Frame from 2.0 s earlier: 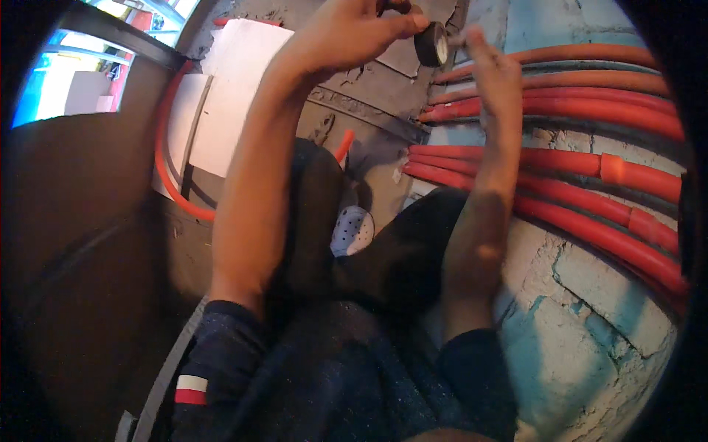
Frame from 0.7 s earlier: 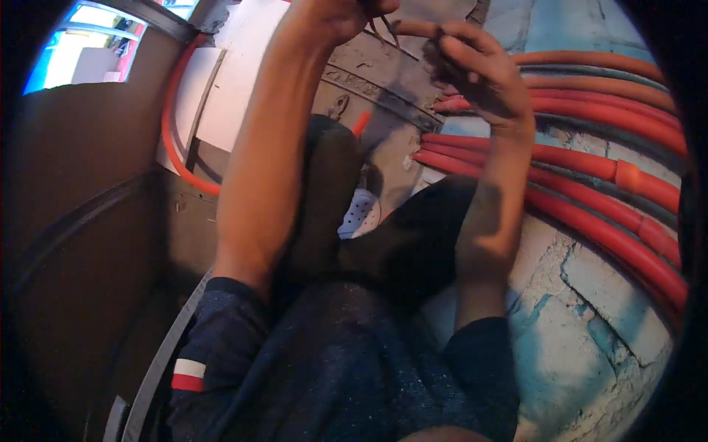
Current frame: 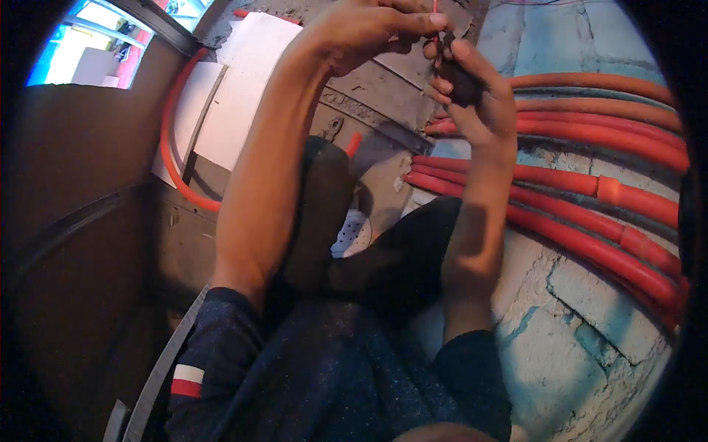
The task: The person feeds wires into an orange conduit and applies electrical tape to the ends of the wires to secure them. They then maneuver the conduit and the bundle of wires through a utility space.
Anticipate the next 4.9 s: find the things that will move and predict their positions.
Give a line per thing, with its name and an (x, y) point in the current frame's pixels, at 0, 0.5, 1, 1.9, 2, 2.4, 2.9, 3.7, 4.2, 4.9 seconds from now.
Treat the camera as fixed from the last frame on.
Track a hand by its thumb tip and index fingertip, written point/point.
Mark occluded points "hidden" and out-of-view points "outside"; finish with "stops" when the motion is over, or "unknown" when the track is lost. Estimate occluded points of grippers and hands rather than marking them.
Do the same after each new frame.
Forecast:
black electrical tape roll: (460, 81) (467, 88) (464, 83) (469, 75) (492, 73) (463, 83) (464, 79) (491, 73) (457, 91) (466, 89)
bundle of thin red and black wires: (436, 15) (437, 42) (437, 31) (435, 18) (431, 18) (439, 31) (439, 30) (436, 25) (432, 42) (442, 32)
left hand: (444, 9)/(442, 26) (443, 18)/(425, 33) (453, 28)/(431, 43) (447, 17)/(434, 34) (444, 12)/(435, 30) (443, 19)/(435, 33) (453, 24)/(433, 41) (447, 14)/(427, 21) (440, 20)/(422, 28) (436, 36)/(416, 35)
right hand: (462, 42)/(435, 42) (464, 65)/(451, 66) (457, 61)/(448, 58) (465, 55)/(461, 53) (492, 53)/(477, 49) (453, 62)/(445, 58) (454, 56)/(447, 51) (488, 48)/(476, 46) (439, 72)/(438, 71) (431, 86)/(437, 87)

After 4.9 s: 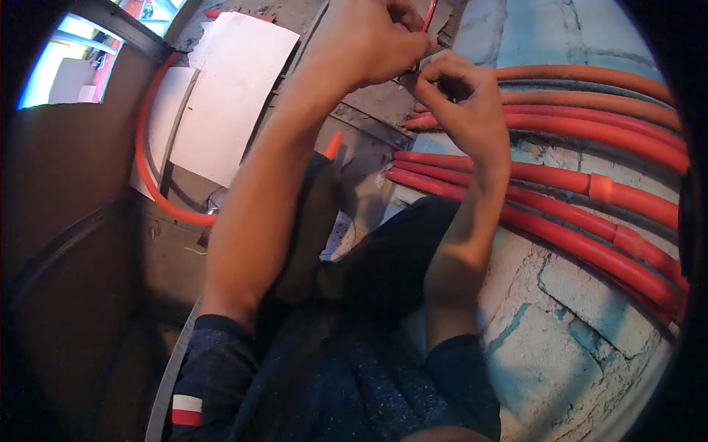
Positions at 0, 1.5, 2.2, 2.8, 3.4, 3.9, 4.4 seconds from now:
black electrical tape roll: (451, 86) (462, 104) (463, 86) (489, 59) (497, 79) (500, 65) (499, 64)
bundle of thin red and black wires: (426, 27) (423, 72) (416, 25) outside (461, 12) (486, 35) (489, 40)
left hand: (420, 31)/(397, 30) (442, 77)/(431, 49) (433, 92)/(413, 77) (444, 59)/(446, 44) (455, 0)/outside (468, 38)/(478, 24) (469, 44)/(492, 29)
right hand: (414, 84)/(421, 84) (432, 106)/(428, 96) (484, 78)/(460, 50) (506, 57)/(498, 30) (459, 33)/(472, 26) (501, 48)/(509, 45) (495, 47)/(508, 42)

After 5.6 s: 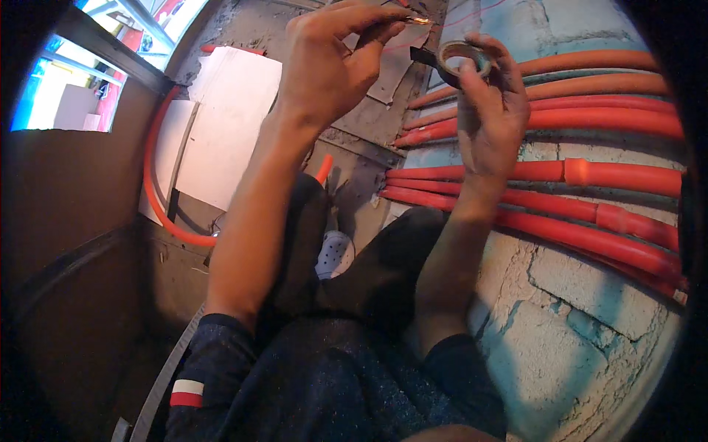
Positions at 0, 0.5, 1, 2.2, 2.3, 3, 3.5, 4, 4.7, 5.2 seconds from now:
black electrical tape roll: (462, 63) (491, 70) (461, 76) (457, 65) (459, 65) (453, 69) (435, 86) (432, 68) (449, 79) (456, 48)
bundle of thin red and black wires: (407, 19) (428, 67) (430, 84) (433, 80) (433, 80) (415, 77) (433, 56) (420, 22) (402, 28) (434, 90)
left hand: (391, 30)/(403, 14) (393, 74)/(420, 63) (395, 88)/(426, 81) (435, 95)/(426, 79) (435, 91)/(424, 76) (425, 87)/(424, 66) (427, 64)/(421, 46) (414, 29)/(406, 23) (399, 30)/(395, 26) (423, 90)/(423, 82)
right hand: (465, 70)/(480, 35) (523, 80)/(536, 51) (485, 72)/(492, 45) (458, 75)/(478, 47) (463, 76)/(483, 48) (464, 68)/(475, 46) (449, 59)/(431, 52) (403, 61)/(431, 37) (478, 72)/(447, 42) (492, 59)/(459, 35)

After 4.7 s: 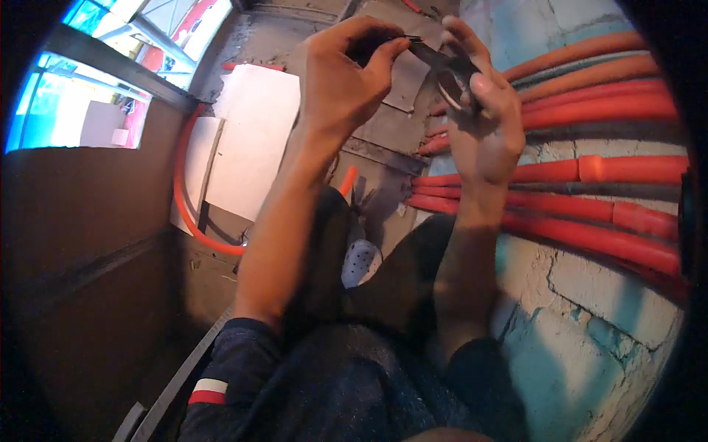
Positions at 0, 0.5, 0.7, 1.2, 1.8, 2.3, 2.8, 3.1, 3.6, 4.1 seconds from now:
black electrical tape roll: (456, 86) (462, 54) (440, 74) (464, 70) (415, 75) (466, 103) (442, 62) (470, 59) (449, 61) (433, 84)
bundle of thin red and black wires: (407, 40) (443, 98) (423, 54) (435, 100) (403, 49) (438, 111) (441, 85) (446, 83) (430, 47) (407, 68)
left hand: (404, 42)/(400, 38) (432, 99)/(432, 91) (413, 59)/(409, 52) (424, 98)/(420, 91) (395, 53)/(393, 47) (425, 115)/(423, 109) (437, 94)/(437, 84) (434, 79)/(429, 67) (424, 53)/(421, 53) (415, 68)/(407, 61)
right hand: (482, 76)/(451, 49) (498, 61)/(465, 41) (462, 64)/(441, 74) (500, 77)/(467, 44) (409, 99)/(412, 77) (477, 115)/(485, 87) (464, 62)/(432, 54) (465, 64)/(434, 62) (458, 53)/(429, 69) (415, 95)/(429, 61)

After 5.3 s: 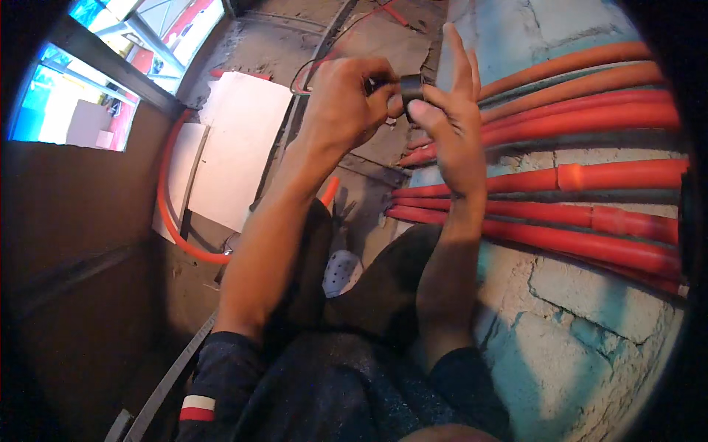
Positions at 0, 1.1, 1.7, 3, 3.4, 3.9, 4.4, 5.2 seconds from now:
black electrical tape roll: (412, 94) (407, 72) (421, 96) (421, 107) (477, 187) hidden hidden (433, 190)
bundle of thin red and black wires: (378, 84) (392, 78) (397, 69) (391, 83) (414, 124) (489, 285) (458, 329) (354, 130)
left hand: (387, 86)/(389, 80) (390, 85)/(388, 82) (391, 73)/(388, 65) (397, 80)/(389, 73) (410, 120)/(411, 103) outside outside (387, 162)/(397, 159)
right hand: (423, 99)/(410, 68) (452, 67)/(430, 54) (396, 85)/(407, 101) (400, 91)/(402, 82) (438, 174)/(451, 138) outside (475, 376)/(477, 386) (510, 148)/(501, 123)

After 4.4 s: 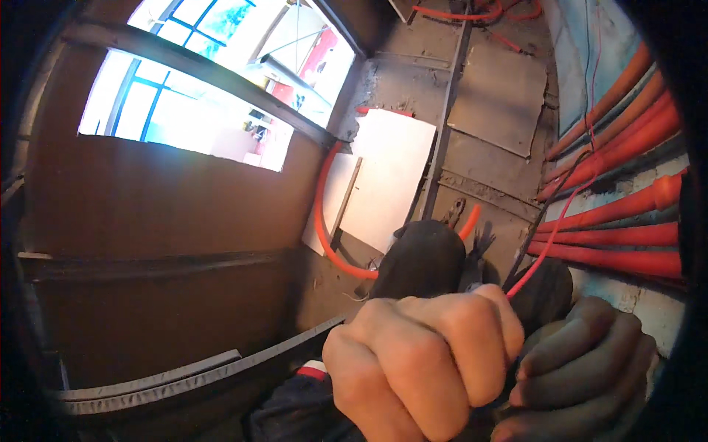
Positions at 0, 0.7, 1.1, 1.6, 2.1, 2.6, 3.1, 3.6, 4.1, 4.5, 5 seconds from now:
black electrical tape roll: hidden (539, 209) (548, 150) (523, 141) (499, 166) (537, 149) (543, 171) (549, 166) (555, 170) (545, 166) (559, 159)
bundle of thin red and black wires: (518, 285) (467, 158) (493, 111) (484, 101) (427, 89) (486, 99) (523, 111) (524, 112) (529, 126) (523, 136) (522, 143)
left hand: (398, 434)/(414, 424) (485, 177)/(500, 178) (492, 112)/(488, 109) (484, 104)/(479, 105) (433, 78)/(436, 82) (483, 93)/(481, 89) (509, 108)/(507, 108) (510, 123)/(509, 114) (515, 127)/(516, 119) (511, 136)/(509, 128) (503, 137)/(509, 133)
right hand: (549, 391)/(548, 409) (598, 167)/(588, 144) (518, 140)/(518, 120) (498, 125)/(504, 121) (491, 132)/(494, 130) (536, 108)/(522, 123) (518, 126)/(517, 115) (544, 113)/(536, 110) (533, 131)/(536, 118) (531, 121)/(534, 130) (526, 155)/(529, 143)

